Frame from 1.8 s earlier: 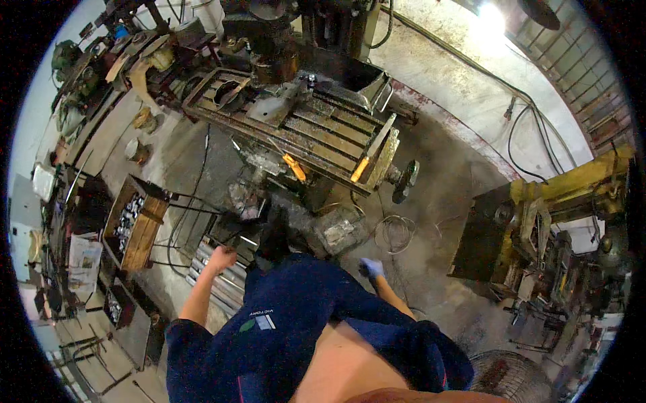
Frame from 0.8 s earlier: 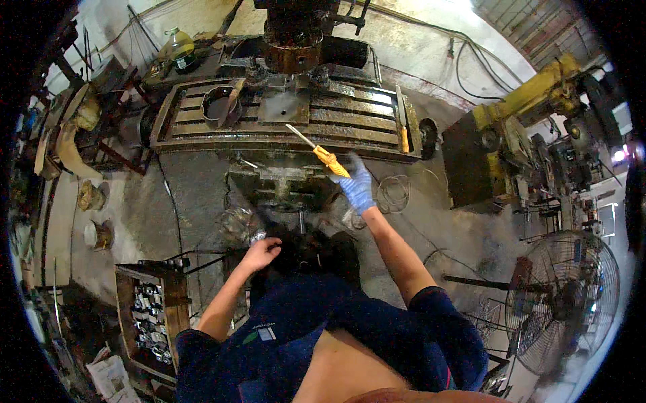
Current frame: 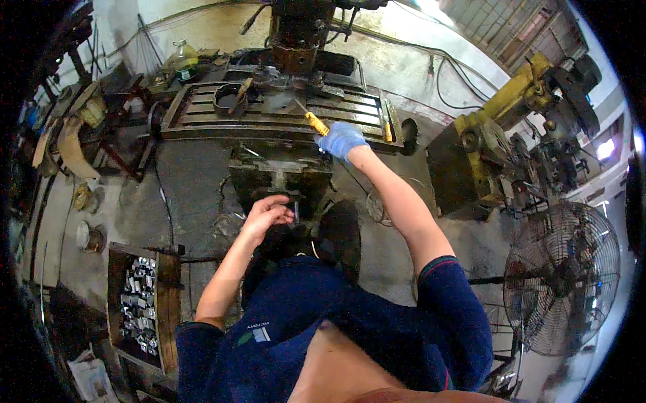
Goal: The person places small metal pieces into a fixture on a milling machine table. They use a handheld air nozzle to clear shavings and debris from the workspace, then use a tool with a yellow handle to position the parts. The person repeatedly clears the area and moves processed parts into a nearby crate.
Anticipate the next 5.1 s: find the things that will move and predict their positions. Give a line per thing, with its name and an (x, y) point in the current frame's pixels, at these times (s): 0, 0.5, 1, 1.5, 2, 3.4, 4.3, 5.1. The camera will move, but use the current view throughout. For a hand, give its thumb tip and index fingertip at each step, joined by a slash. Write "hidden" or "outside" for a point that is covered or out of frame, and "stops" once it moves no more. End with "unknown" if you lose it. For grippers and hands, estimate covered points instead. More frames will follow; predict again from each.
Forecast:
yellow air blow gun: (317, 124) (319, 201) (320, 183) (324, 145) (326, 151) stops
small shiny metal block: hidden hidden hidden hidden hidden (163, 164) (288, 90) (284, 85)
left hand: (283, 207)/(287, 199) (247, 188)/(256, 187) (254, 182)/(262, 180) (186, 185)/(188, 178) (122, 239)/(120, 232) (152, 164)/(155, 162) (287, 94)/(288, 89) (286, 92)/(282, 86)
right hand: (319, 141)/(333, 140) (326, 211)/(337, 205) (328, 199)/(336, 195) (326, 158)/(336, 155) (335, 179)/(340, 180) (332, 207)/(334, 201) (375, 208)/(378, 204) outside

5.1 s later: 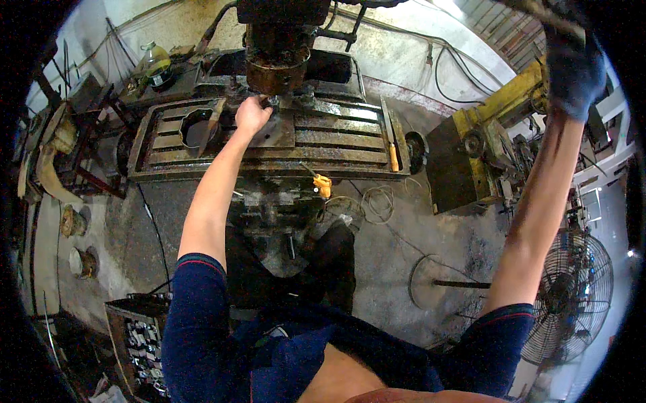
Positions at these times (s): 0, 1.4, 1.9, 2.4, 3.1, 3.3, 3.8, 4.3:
wooden-handled oil brush: (211, 127) (211, 127) (211, 125) (211, 130) (260, 109) (261, 112) (266, 118) (264, 120)
long machine feed lever: (535, 12) (466, 79) (463, 72) (467, 75) (459, 77) (454, 81) (443, 86) (444, 89)
left hand: (270, 109)/(265, 101) (267, 110)/(262, 113) (209, 147)/(197, 124) (199, 143)/(202, 137) (249, 118)/(248, 112) (249, 120)/(249, 114) (248, 130)/(250, 123) (245, 129)/(247, 126)

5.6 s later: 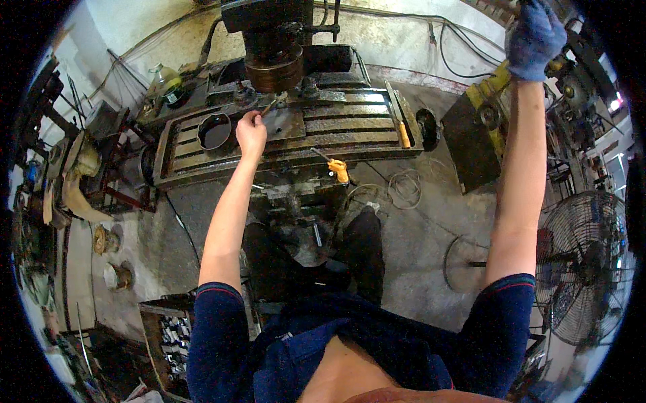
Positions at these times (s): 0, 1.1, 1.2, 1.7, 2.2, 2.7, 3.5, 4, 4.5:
yellow air blow gun: (338, 170) (341, 166) (342, 165) (315, 138) (316, 138) (290, 262) (297, 247) (305, 247) (300, 255)
wooden-handled oil brush: (271, 107) (213, 131) stops
long machine feed lever: (502, 5) outside stops
left hand: (260, 115)/(258, 114) (195, 151)/(189, 144) (185, 165)/(179, 159) (163, 240)/(161, 236) (180, 251)/(181, 241) (218, 251)/(222, 241) (168, 334)/(162, 335) (173, 337)/(167, 335) (151, 327)/(148, 327)
right hand: (539, 2)/outside (333, 179)/(338, 177) (333, 178)/(339, 173) (321, 152)/(335, 147) (321, 154)/(338, 150) (298, 272)/(307, 257) (305, 266)/(305, 250) (311, 267)/(310, 252) (304, 274)/(308, 255)

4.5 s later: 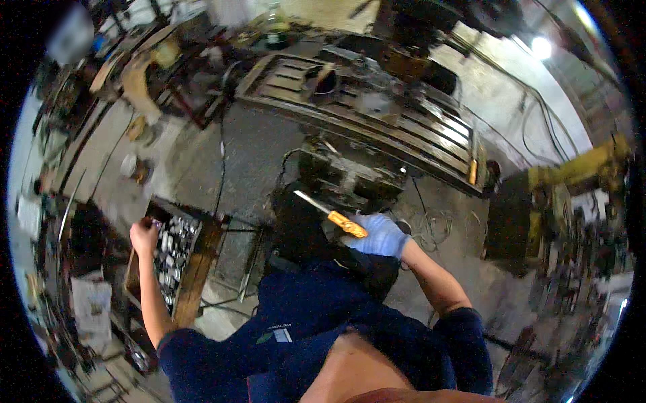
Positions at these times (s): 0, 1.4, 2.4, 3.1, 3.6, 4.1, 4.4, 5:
yellow air blow gun: (346, 225) (411, 171) stops
long machine feed lever: (598, 72) (598, 72) (567, 91) (557, 103) (558, 100) (554, 103) (547, 103) (554, 106)
small shiny metal block: (149, 223) (391, 93) (387, 88) (389, 88) (387, 88) (389, 89) stops
left hand: (153, 222)/(150, 221) (386, 99)/(387, 95) (385, 94)/(378, 86) (385, 92)/(373, 87) (385, 93)/(372, 87) (385, 94)/(373, 89) (377, 92)/(372, 83) (309, 92)/(309, 81)
right hand: (343, 241)/(352, 229) (424, 191)/(430, 191) (614, 146)/(602, 127) (582, 147)/(578, 138) (585, 142)/(580, 136) (573, 150)/(570, 145) (571, 151)/(562, 143) (576, 148)/(569, 140)

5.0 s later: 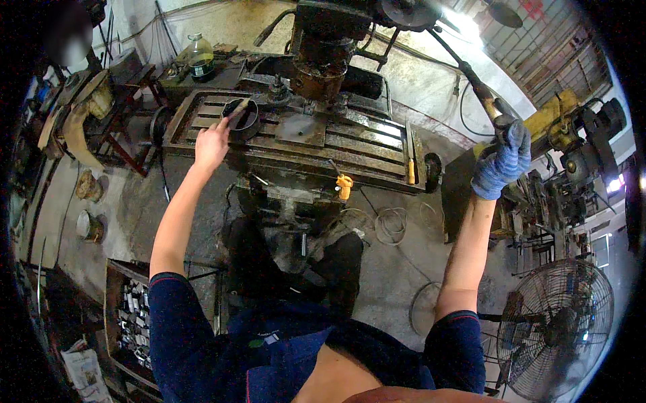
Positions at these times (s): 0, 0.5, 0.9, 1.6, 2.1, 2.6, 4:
wooden-handled oil brush: (236, 112) (232, 120) (212, 137) (296, 107) (298, 111) (295, 120) (256, 100)
long machine feed lever: (481, 91) (481, 90) (479, 89) (478, 93) (472, 99) (461, 103) (488, 87)
left hand: (228, 130)/(226, 118) (218, 132)/(219, 123) (197, 153)/(198, 141) (284, 110)/(285, 108) (287, 117)/(289, 114) (278, 127)/(281, 124) (244, 120)/(243, 109)
right hand: (516, 126)/(506, 119) (517, 124)/(507, 117) (517, 124)/(507, 119) (510, 132)/(499, 126) (501, 139)/(486, 133) (484, 144)/(474, 136) (529, 114)/(516, 105)

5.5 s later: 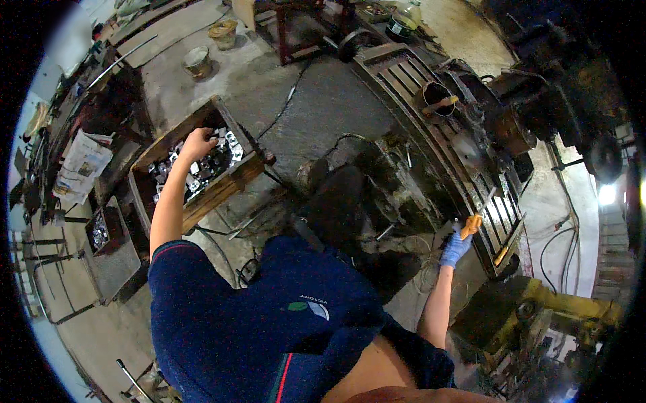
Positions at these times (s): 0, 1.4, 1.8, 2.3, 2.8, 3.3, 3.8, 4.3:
yellow air blow gun: (470, 226) (468, 220) (409, 233) (455, 235) (460, 220) (453, 222) stops
small shiny metal block: hidden hidden (306, 107) (421, 163) (476, 151) (470, 151) (470, 149) (481, 147)
left hand: (217, 140)/(210, 132) (203, 126)/(204, 120) (294, 105)/(301, 98) (418, 155)/(423, 158) (469, 146)/(473, 150) (466, 153)/(475, 147) (467, 148)/(473, 145) (477, 148)/(479, 145)
right hand: (459, 222)/(469, 220) (452, 230)/(457, 243) (394, 248)/(408, 249) (442, 247)/(447, 251) (450, 220)/(452, 221) (452, 242)/(454, 243) (448, 266)/(448, 265) (454, 280)/(455, 279)

